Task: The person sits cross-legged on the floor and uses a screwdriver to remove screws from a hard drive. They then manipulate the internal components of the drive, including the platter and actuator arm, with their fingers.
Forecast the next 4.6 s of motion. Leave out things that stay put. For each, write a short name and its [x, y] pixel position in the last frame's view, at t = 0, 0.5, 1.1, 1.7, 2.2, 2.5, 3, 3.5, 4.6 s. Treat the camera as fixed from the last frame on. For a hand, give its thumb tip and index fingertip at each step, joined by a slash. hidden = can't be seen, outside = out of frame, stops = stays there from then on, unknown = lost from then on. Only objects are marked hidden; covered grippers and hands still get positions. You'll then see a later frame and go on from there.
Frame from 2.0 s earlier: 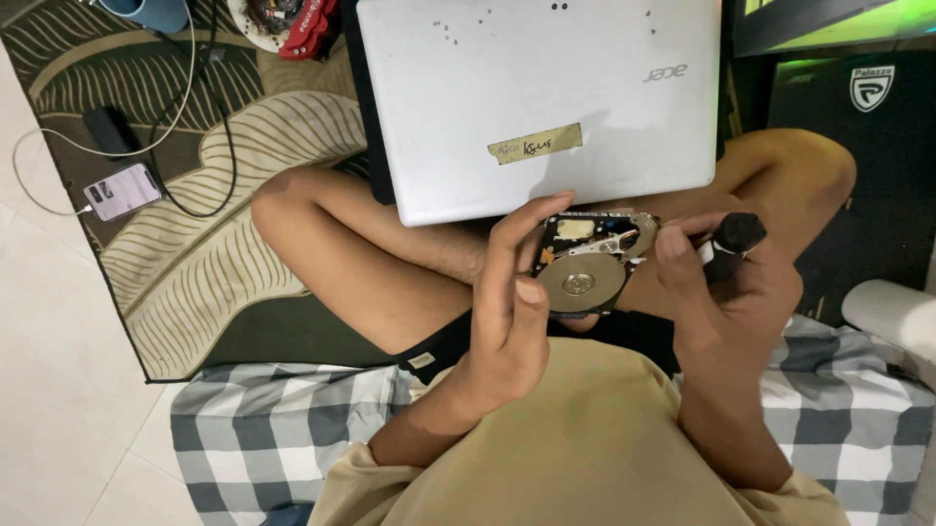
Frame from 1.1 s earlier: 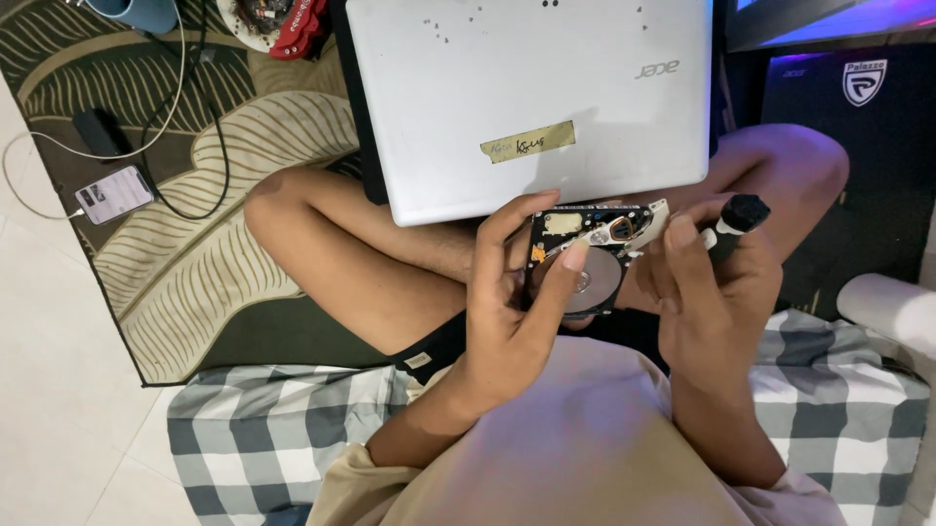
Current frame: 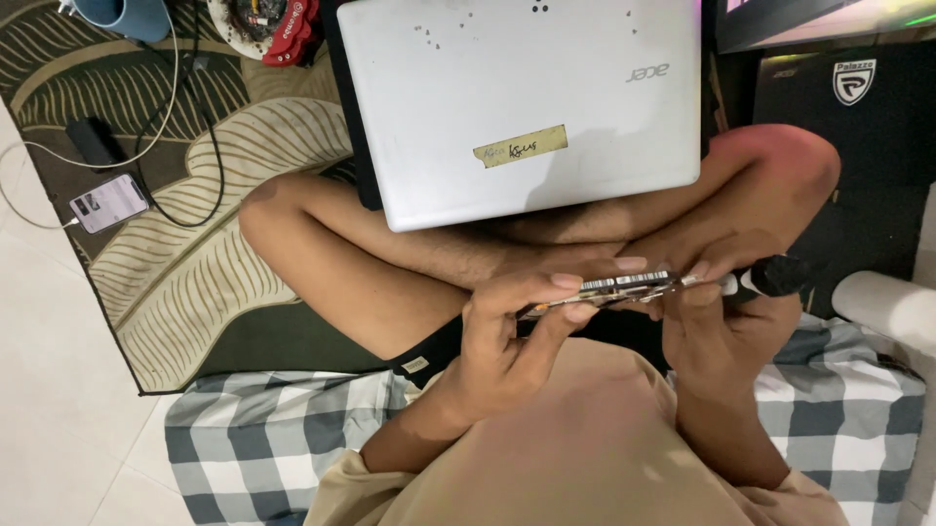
opened hard drive: [597, 295] [610, 315] [598, 287] [581, 274] [577, 273] [582, 273] [577, 271] [578, 275] [570, 273]
black and white screwdriver: [752, 282] [763, 307] [735, 291] [707, 293] [694, 286] [703, 273] [690, 246] [691, 244] [686, 308]
silver magnet plate: [665, 289] [690, 309] [655, 283] [627, 259] [616, 257] [617, 256] [614, 245] [614, 249] [602, 247]
left hand: [578, 312]/[575, 287] [580, 324]/[584, 315] [579, 304]/[566, 280] [572, 285]/[555, 239] [574, 277]/[561, 225] [579, 277]/[563, 221] [577, 267]/[568, 210] [583, 268]/[566, 212] [562, 273]/[534, 232]
right hand: [702, 286]/[693, 277] [710, 306]/[712, 297] [688, 284]/[688, 276] [656, 255]/[664, 251] [641, 237]/[647, 241] [639, 248]/[661, 229] [643, 228]/[637, 226] [636, 232]/[643, 227] [632, 262]/[636, 257]

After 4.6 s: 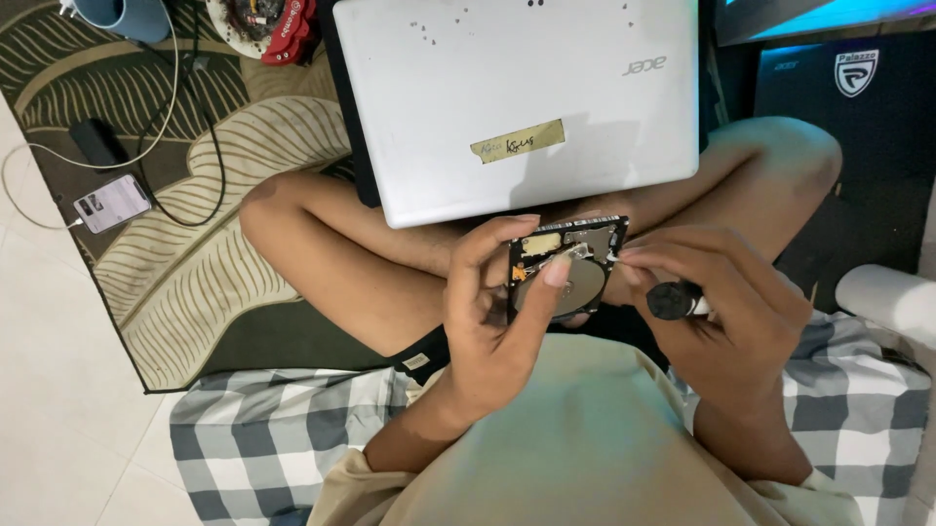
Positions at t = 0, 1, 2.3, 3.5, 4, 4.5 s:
opened hard drive: [566, 269] [563, 273] [568, 271] [575, 282] [553, 247] [549, 255]
black and white screwdriver: [683, 302] [665, 311] [686, 296] [744, 228] [701, 262] [655, 339]
silver magnet plate: [598, 243] [595, 242] [605, 232] [625, 241] [585, 209] [582, 227]
small white plastic latch: [613, 259] [610, 267] [618, 261] [692, 244] [616, 250] [592, 287]
left hand: [558, 269]/[529, 228] [556, 263]/[538, 212] [565, 256]/[548, 170] [568, 241]/[598, 185] [596, 278]/[589, 242] [589, 295]/[584, 277]
right hand: [629, 257]/[632, 252] [638, 250]/[631, 256] [659, 253]/[641, 250] [693, 242]/[685, 265] [637, 246]/[634, 258] [616, 286]/[617, 283]

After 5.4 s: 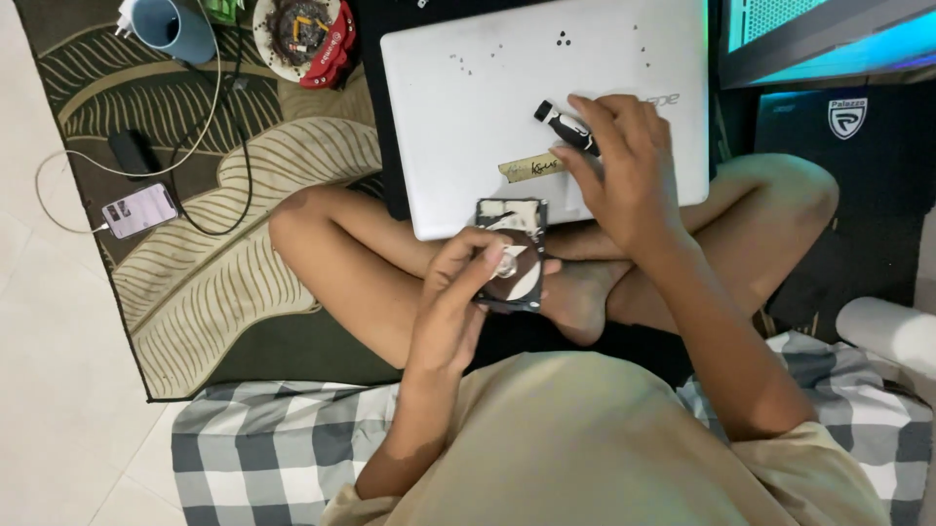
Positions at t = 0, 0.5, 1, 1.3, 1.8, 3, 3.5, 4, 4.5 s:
opened hard drive: [510, 254] [568, 254] [581, 258] [585, 260] [576, 286] [582, 309] [581, 307] [580, 307] [573, 308]
silver magnet plate: [525, 213] [595, 212] [608, 219] [611, 221] [613, 238] [625, 267] stops
small white plastic latch: hidden hidden [616, 282] [620, 281] [678, 246] [636, 299] [642, 305] [631, 303] [630, 309]
left hand: [499, 246]/[506, 254] [573, 275]/[572, 268] [605, 301]/[604, 287] [609, 295]/[604, 288] [576, 285]/[570, 208] [583, 310]/[585, 229] [586, 311]/[593, 237] [589, 311]/[595, 239] [577, 297]/[587, 224]
right hand: [559, 144]/[572, 100] [612, 288]/[614, 254] [619, 283]/[632, 281] [627, 276]/[628, 280] [677, 247]/[696, 288] [657, 310]/[651, 283] [682, 333]/[658, 287] [645, 307]/[645, 288] [649, 327]/[631, 291]

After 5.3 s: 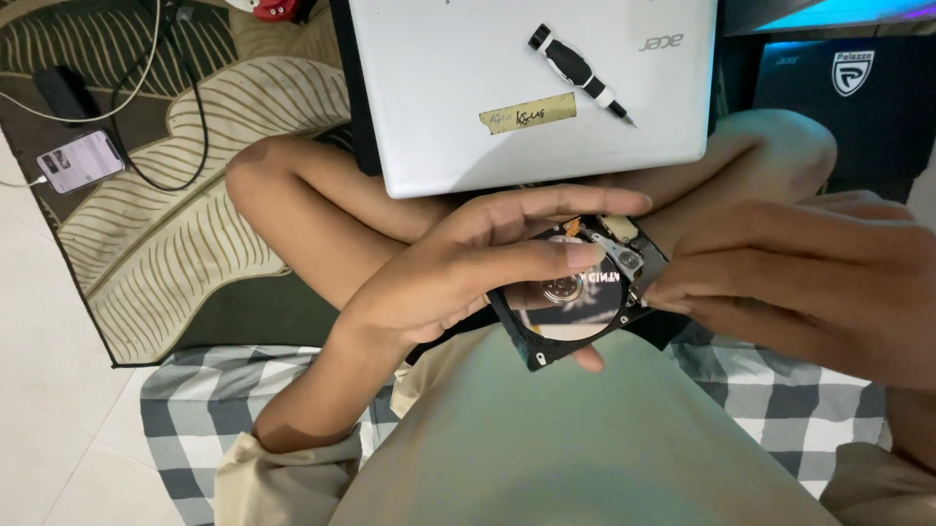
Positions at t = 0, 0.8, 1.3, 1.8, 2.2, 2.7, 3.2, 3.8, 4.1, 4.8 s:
opened hard drive: [578, 289] [571, 291] [572, 297] [574, 299] [575, 300] [580, 308] [598, 294] [614, 282] [616, 285] [617, 290]
silver magnet plate: [649, 260] [645, 269] [648, 276] [647, 278] [650, 281] [655, 282] [668, 265] [665, 250] [669, 253] [673, 263]
small white plastic latch: [643, 302] [638, 313] [642, 320] [643, 321] [646, 321] [651, 331] [669, 306] [674, 281] [675, 282] [674, 292]
left hand: [588, 258]/[649, 203] [588, 268]/[654, 196] [584, 274]/[650, 214] [584, 279]/[649, 221] [587, 276]/[652, 225] [597, 275]/[657, 213] [594, 283]/[609, 163] [591, 304]/[574, 220] [597, 303]/[581, 216] [603, 297]/[599, 193]
right hand: [711, 320]/[645, 281] [749, 378]/[636, 305] [757, 375]/[649, 312] [750, 384]/[647, 324] [764, 390]/[647, 317] [760, 416]/[651, 341] [757, 426]/[669, 318] [726, 350]/[690, 270] [706, 321]/[696, 268] [732, 358]/[680, 272]

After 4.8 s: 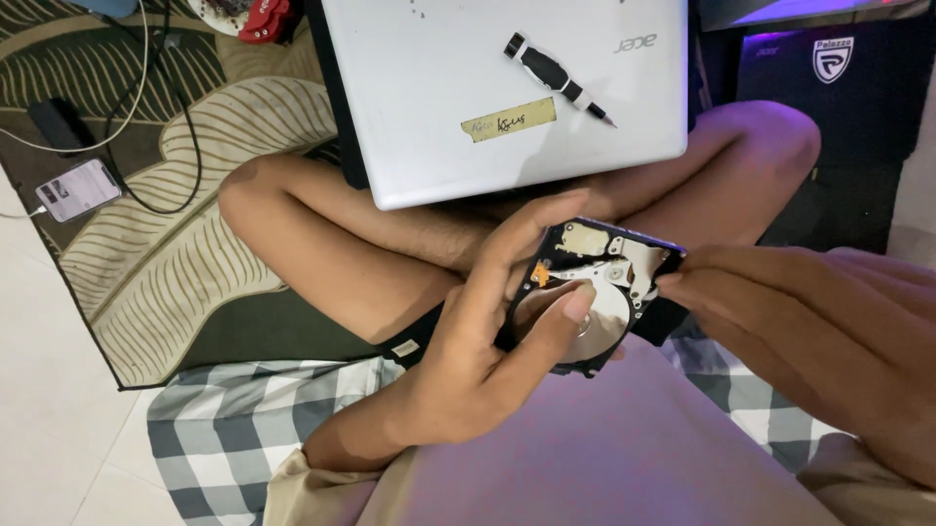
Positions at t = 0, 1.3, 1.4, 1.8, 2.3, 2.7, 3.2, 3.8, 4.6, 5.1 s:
opened hard drive: [592, 294] [590, 291] [591, 291] [592, 286] [591, 284] [574, 277] [569, 279] [560, 291] [558, 278] [555, 277]
silver magnet plate: [645, 264] [643, 252] [643, 250] [640, 243] [642, 243] [627, 241] [623, 245] [622, 264] [621, 247] [617, 246]
small white plastic latch: [652, 292] [648, 280] [648, 279] [643, 275] [644, 274] [635, 271] [628, 278] [626, 301] [617, 292] [618, 287]
left hand: [579, 302]/[571, 199] [577, 302]/[564, 212] [581, 303]/[561, 207] [581, 297]/[567, 204] [580, 295]/[567, 199] [575, 282]/[559, 171] [582, 283]/[581, 169] [586, 298]/[596, 164] [592, 306]/[587, 150] [587, 307]/[579, 151]
right hand: [713, 355]/[656, 273] [665, 290]/[683, 239] [657, 287]/[677, 244] [653, 280]/[674, 238] [664, 279]/[675, 238] [679, 302]/[648, 242] [657, 303]/[650, 259] [685, 353]/[653, 299] [643, 346]/[631, 285] [669, 319]/[629, 273]

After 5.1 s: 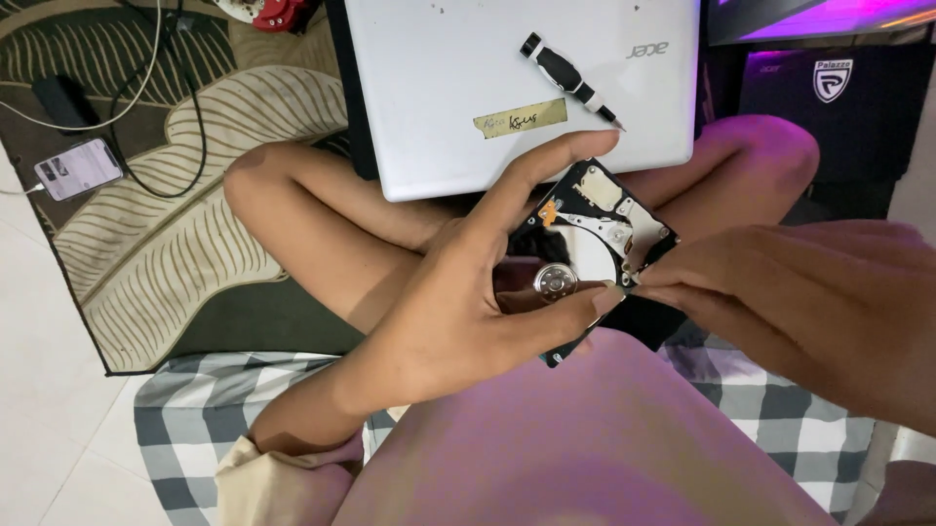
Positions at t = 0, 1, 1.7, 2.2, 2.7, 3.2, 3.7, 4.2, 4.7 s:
silver magnet plate: [645, 231] [647, 228] [649, 224] [652, 218] [653, 215] [656, 226] [656, 227] [657, 213] [650, 213]
small white plastic latch: [633, 279] [639, 272] [645, 266] [647, 257] [646, 253] [655, 267] [656, 261] [653, 252] [648, 253]
left hand: [611, 291]/[611, 137] [617, 281]/[613, 141] [613, 275]/[625, 139] [613, 269]/[626, 137] [610, 266]/[630, 139] [614, 268]/[628, 146] [616, 268]/[633, 148] [617, 262]/[627, 135] [615, 258]/[616, 135]
right hand: [683, 312]/[645, 266] [669, 282]/[669, 269] [691, 281]/[648, 246] [673, 257]/[655, 235] [670, 248]/[655, 228] [685, 264]/[654, 236] [674, 249]/[659, 236] [672, 240]/[666, 234] [682, 255]/[666, 211]

